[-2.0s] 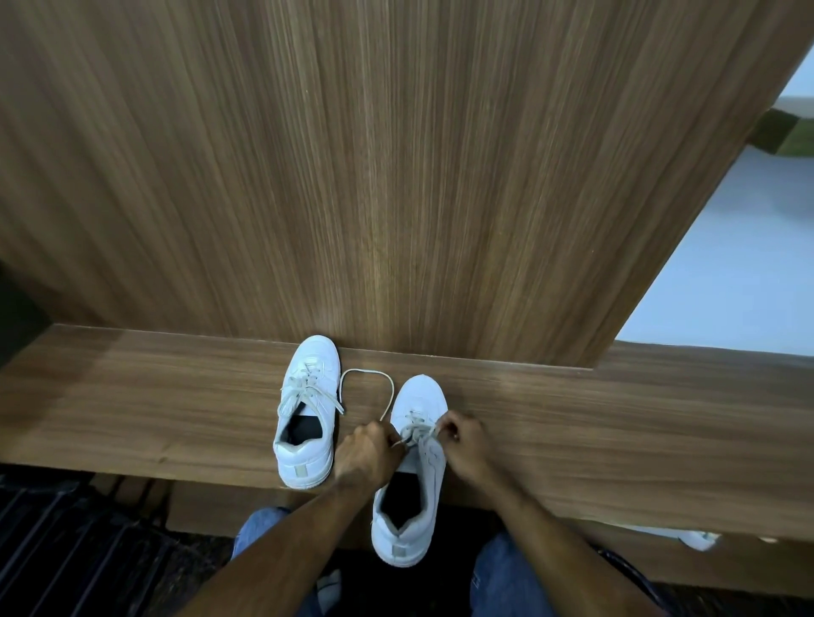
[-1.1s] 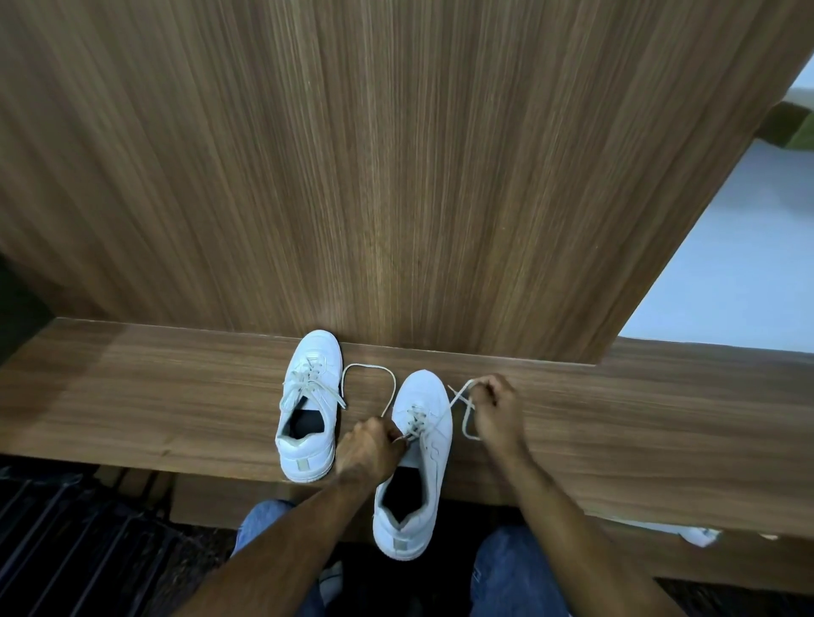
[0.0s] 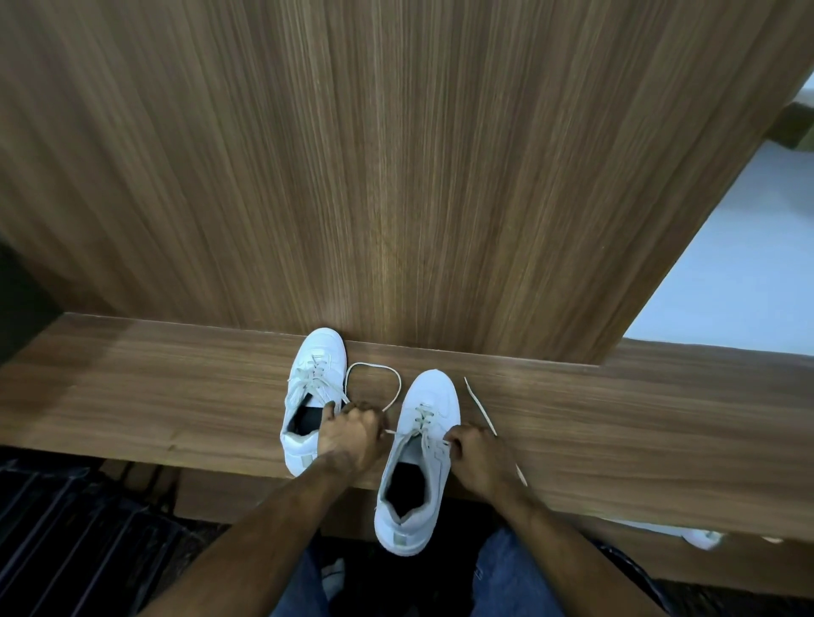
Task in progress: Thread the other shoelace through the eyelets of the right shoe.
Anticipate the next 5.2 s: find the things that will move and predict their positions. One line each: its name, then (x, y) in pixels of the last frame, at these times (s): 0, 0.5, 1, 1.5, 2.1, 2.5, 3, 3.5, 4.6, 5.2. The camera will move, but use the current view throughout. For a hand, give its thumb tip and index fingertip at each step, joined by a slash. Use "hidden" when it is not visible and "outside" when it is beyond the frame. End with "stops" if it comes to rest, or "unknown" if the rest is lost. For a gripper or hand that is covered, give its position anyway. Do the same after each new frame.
white shoelace: (420, 431) (456, 412) (422, 420) (424, 417) (417, 428) (415, 432) (411, 429) (402, 425) (398, 419) (419, 427)
left hand: (383, 427)/(375, 422) (461, 418)/(466, 428) (377, 400)/(370, 414) (399, 410)/(391, 430) (410, 444)/(404, 443) (395, 443)/(393, 455) (397, 436)/(400, 444) (365, 376)/(375, 377) (354, 324)/(357, 324) (411, 430)/(398, 439)
right hand: (458, 444)/(448, 440) (455, 380)/(453, 365) (502, 422)/(492, 410) (475, 411)/(467, 413) (426, 427)/(422, 438) (423, 442)/(421, 443) (410, 442)/(407, 442) (422, 454)/(430, 426) (415, 468)/(428, 433) (408, 469)/(424, 440)

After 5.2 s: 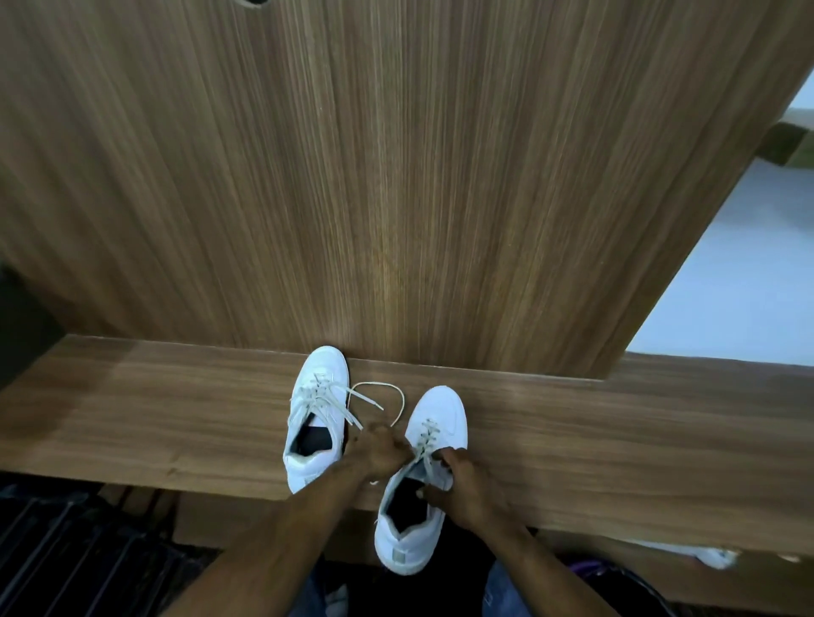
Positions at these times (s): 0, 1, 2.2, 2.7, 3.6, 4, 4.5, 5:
left hand: (415, 450)/(402, 459) (388, 366)/(373, 383) (404, 371)/(400, 374) (422, 470)/(418, 473) (419, 467)/(417, 442) (416, 457)/(408, 452) stops
right hand: (414, 491)/(429, 460) (499, 415)/(499, 417) (414, 474)/(431, 470) (443, 476)/(434, 485) (456, 444)/(449, 450) (459, 458)/(451, 448) (468, 427)/(468, 435) (451, 476)/(444, 455)

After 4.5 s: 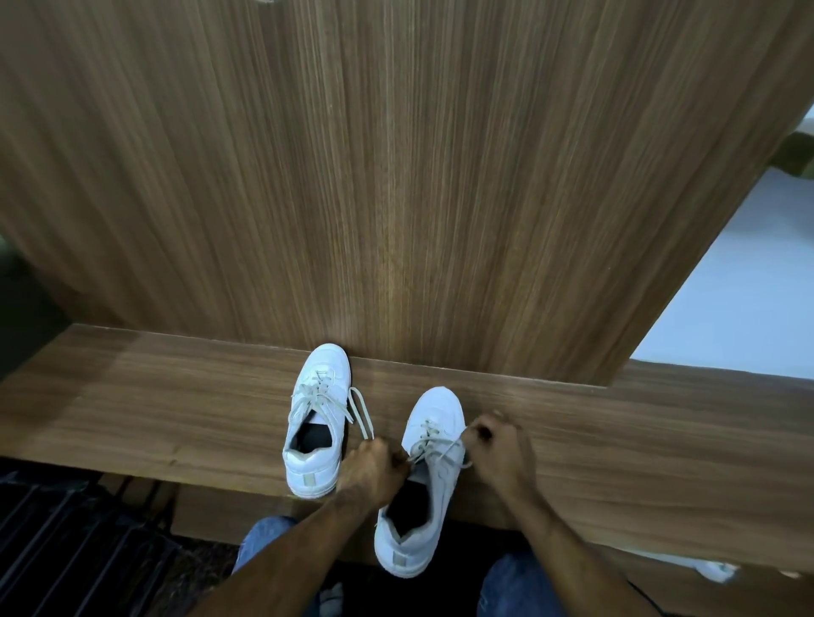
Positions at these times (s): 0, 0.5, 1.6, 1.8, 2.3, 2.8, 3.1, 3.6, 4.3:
white shoelace: (430, 445) (425, 441) (426, 452) (429, 453) (442, 415) (454, 398) (461, 388) (447, 386) (445, 408)
left hand: (413, 460)/(404, 460) (412, 460)/(407, 457) (392, 443)/(381, 437) (392, 446)/(379, 444) (463, 364)/(471, 388) (504, 315)/(473, 357) (487, 280)/(471, 320) (446, 299)/(446, 278) (439, 384)/(441, 393)
right hand: (468, 429)/(468, 437) (449, 477)/(443, 456) (472, 467)/(463, 462) (475, 467)/(469, 472) (462, 338)/(450, 330) (439, 400)/(435, 421) (465, 385)/(459, 397) (444, 375)/(443, 381) (450, 371)/(454, 387)

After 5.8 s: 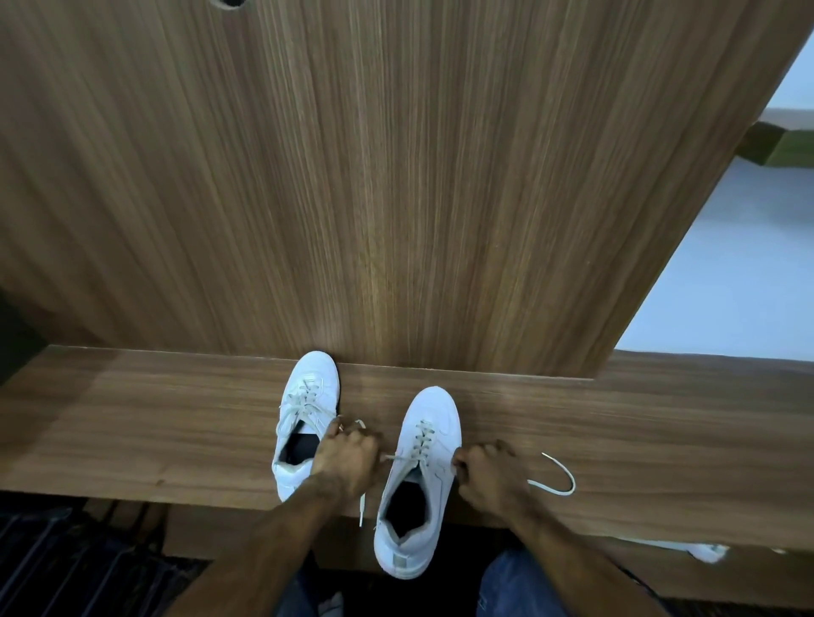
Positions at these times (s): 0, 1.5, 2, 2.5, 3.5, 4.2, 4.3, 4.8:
white shoelace: (420, 454) (432, 404) (434, 438) (444, 443) (421, 439) (423, 451) stops
left hand: (382, 447)/(377, 441) (441, 424)/(447, 443) (428, 423)/(440, 451) (420, 427)/(434, 449) (417, 430)/(424, 441) (407, 451)/(420, 445) (415, 452)/(416, 451) (410, 439)/(411, 438)
right hand: (463, 463)/(456, 461) (440, 371)/(429, 365) (450, 445)/(442, 444) (481, 456)/(475, 443) (412, 453)/(411, 451) (428, 455)/(425, 457) (427, 451)/(423, 456) (425, 457)/(416, 461)

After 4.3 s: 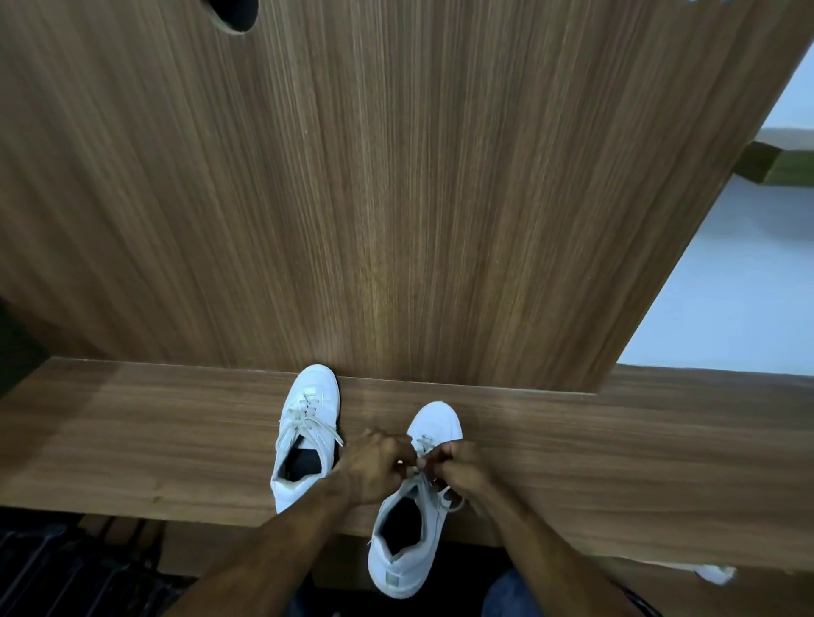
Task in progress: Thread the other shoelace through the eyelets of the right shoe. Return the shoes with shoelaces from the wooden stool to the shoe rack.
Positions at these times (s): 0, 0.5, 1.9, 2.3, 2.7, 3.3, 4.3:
white sneaker: (305, 439) (305, 439) (305, 439) (305, 439) (304, 442) (359, 463) (353, 459)
white sneaker: (415, 499) (415, 499) (415, 499) (415, 499) (416, 495) (422, 467) (420, 466)
left hand: (416, 468)/(416, 467) (411, 455)/(412, 454) (380, 465)/(373, 461) (380, 470)/(373, 463) (323, 469)/(303, 454) (379, 550)/(368, 539) (380, 521)/(371, 511)
right hand: (428, 468)/(424, 473) (426, 474)/(417, 477) (494, 489)/(489, 476) (486, 478)/(479, 473) (376, 540)/(393, 536) (398, 538)/(398, 520) (392, 532)/(395, 521)

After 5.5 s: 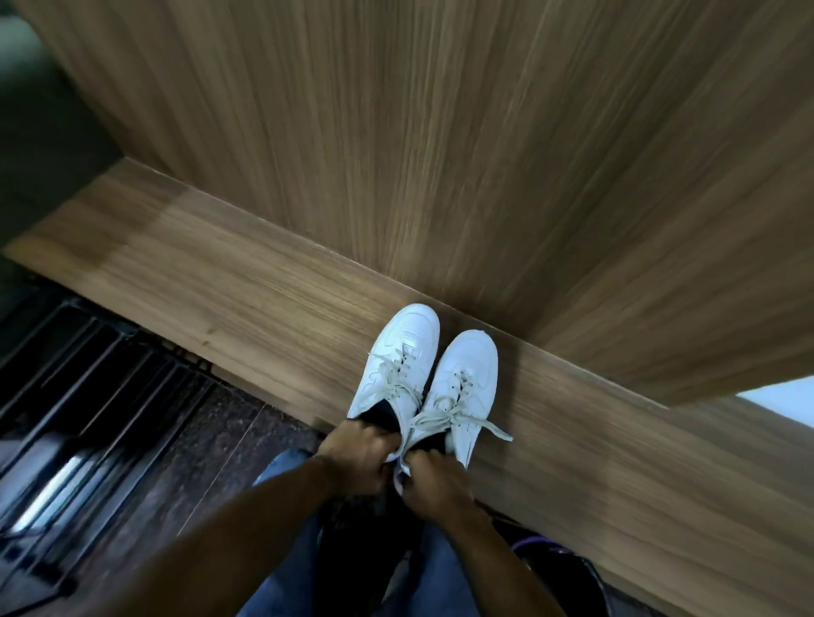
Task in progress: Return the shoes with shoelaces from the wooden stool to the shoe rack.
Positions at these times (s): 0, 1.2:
white sneaker: (393, 382) outside
white sneaker: (453, 407) (61, 307)
white shoelace: (452, 412) (23, 286)
left hand: (384, 476)/(383, 457) (23, 381)/(12, 385)
right hand: (400, 473)/(406, 468) (49, 355)/(77, 342)

